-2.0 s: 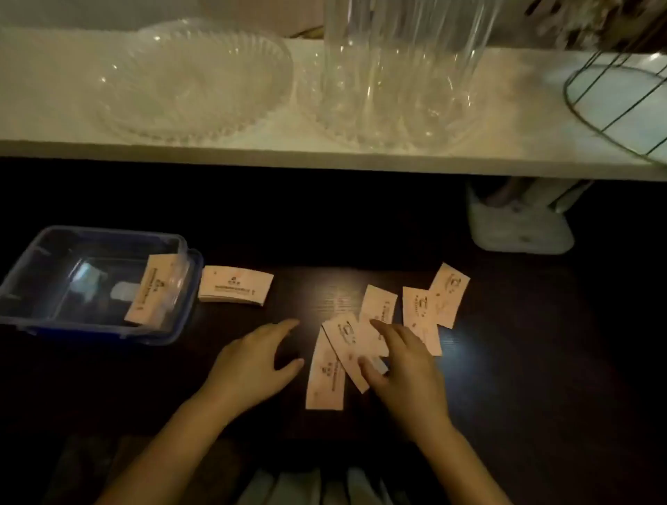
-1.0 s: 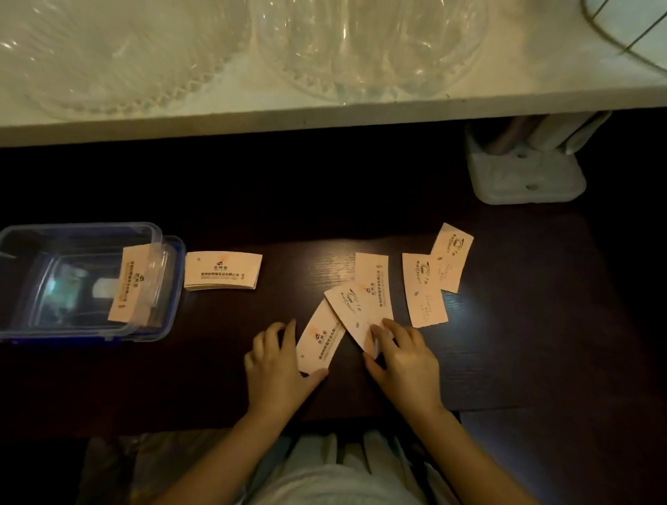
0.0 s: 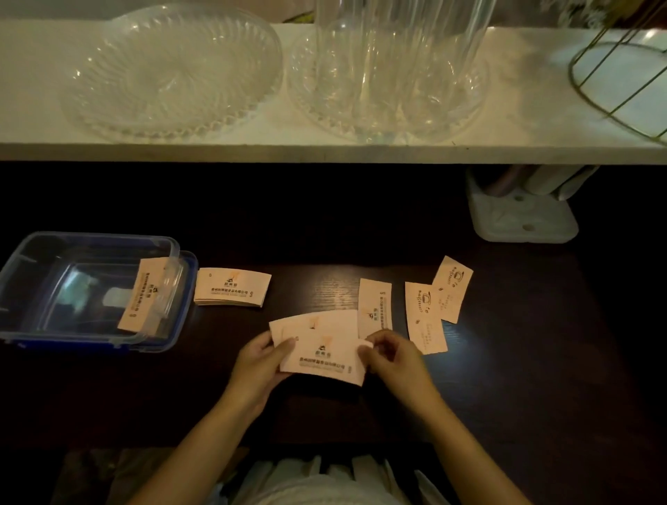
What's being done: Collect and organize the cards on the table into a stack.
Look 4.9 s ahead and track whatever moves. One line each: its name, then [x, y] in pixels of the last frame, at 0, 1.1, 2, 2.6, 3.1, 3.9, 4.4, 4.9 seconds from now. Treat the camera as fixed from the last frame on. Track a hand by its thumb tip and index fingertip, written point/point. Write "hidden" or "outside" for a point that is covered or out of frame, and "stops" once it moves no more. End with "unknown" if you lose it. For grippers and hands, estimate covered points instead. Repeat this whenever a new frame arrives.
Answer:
pale orange printed card: [311, 325] [298, 310] [307, 306] [307, 308] [321, 295] [295, 304] [284, 298] [306, 286]
pale orange printed card: [326, 356] [294, 340] [317, 318] [316, 317] [327, 307] [310, 312] [299, 307] [320, 295]
pale orange printed card: [375, 307] [342, 331] [331, 335] [331, 336] [327, 325] [319, 317] [308, 311] [327, 300]
pale orange printed card: [424, 318] [424, 318] [422, 318] [427, 315] [386, 335] [327, 343] [317, 333] [335, 308]
pale orange printed card: [451, 288] [451, 288] [451, 288] [451, 288] [451, 288] [442, 286] [432, 284] [341, 332]
left hand: [293, 341]/[295, 329] [291, 337]/[296, 326] [293, 340]/[295, 326] [295, 341]/[297, 328] [309, 331]/[311, 315] [287, 342]/[287, 326] [281, 336]/[278, 319] [297, 333]/[297, 314]
right hand: [362, 348]/[362, 346] [375, 331]/[376, 333] [422, 349]/[418, 309] [443, 354]/[424, 326] [416, 336]/[419, 339] [440, 311]/[445, 276] [455, 301]/[449, 292] [359, 341]/[366, 320]

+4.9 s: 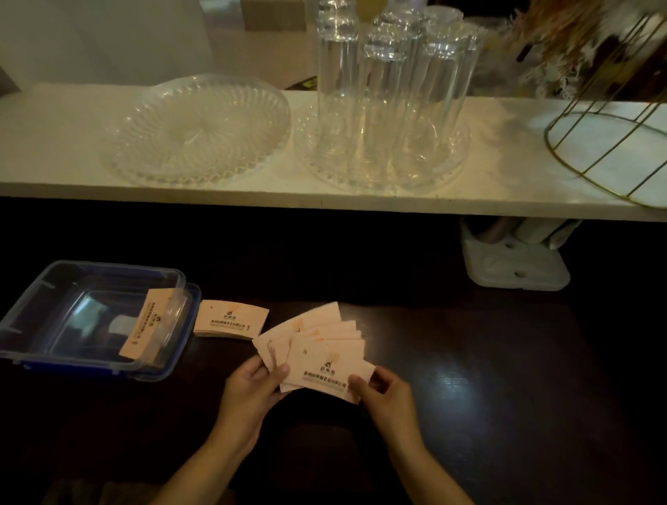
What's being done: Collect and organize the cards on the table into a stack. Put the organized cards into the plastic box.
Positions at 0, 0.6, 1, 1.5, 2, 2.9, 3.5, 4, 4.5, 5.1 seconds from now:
pale orange printed card: [329, 370] [320, 360] [319, 366] [319, 367] [248, 320] [250, 313] [251, 329] [258, 358] [269, 370] [271, 368]
stack of pale orange cards: [231, 320] [231, 320] [231, 320] [231, 320] [231, 320] [236, 326] [264, 339] [272, 354] [281, 364] [280, 354]
left hand: [287, 368]/[288, 350] [297, 365]/[302, 345] [283, 353]/[295, 347] [290, 357]/[298, 346] [224, 321]/[218, 310] [232, 310]/[224, 294] [235, 339]/[226, 318] [237, 351]/[223, 328] [244, 349]/[255, 344] [257, 377]/[245, 344]
right hand: [348, 381]/[357, 359] [338, 369]/[341, 317] [337, 372]/[336, 339] [340, 373]/[347, 337] [270, 323]/[284, 315] [274, 326]/[283, 321] [278, 332]/[289, 314] [295, 369]/[289, 328] [299, 379]/[301, 336] [299, 362]/[300, 332]

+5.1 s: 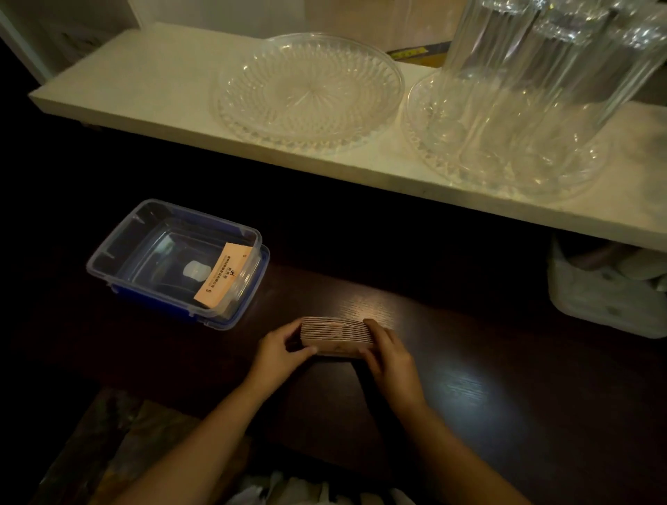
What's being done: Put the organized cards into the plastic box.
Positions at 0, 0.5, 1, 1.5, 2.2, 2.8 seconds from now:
pale orange printed card: [338, 348] [332, 302] [271, 306] [166, 244] [204, 266] [211, 272]
stack of pale orange cards: [338, 333] [326, 302] [273, 305] [179, 249] [215, 272] [222, 278]
left hand: [316, 350]/[307, 316] [320, 311]/[320, 296] [259, 308]/[259, 292] [155, 241]/[158, 234] [198, 261]/[205, 260] [199, 263]/[211, 267]
right hand: [360, 347]/[365, 318] [340, 326]/[337, 321] [278, 302]/[279, 298] [210, 265]/[226, 242] [227, 277]/[231, 259] [227, 280]/[231, 260]

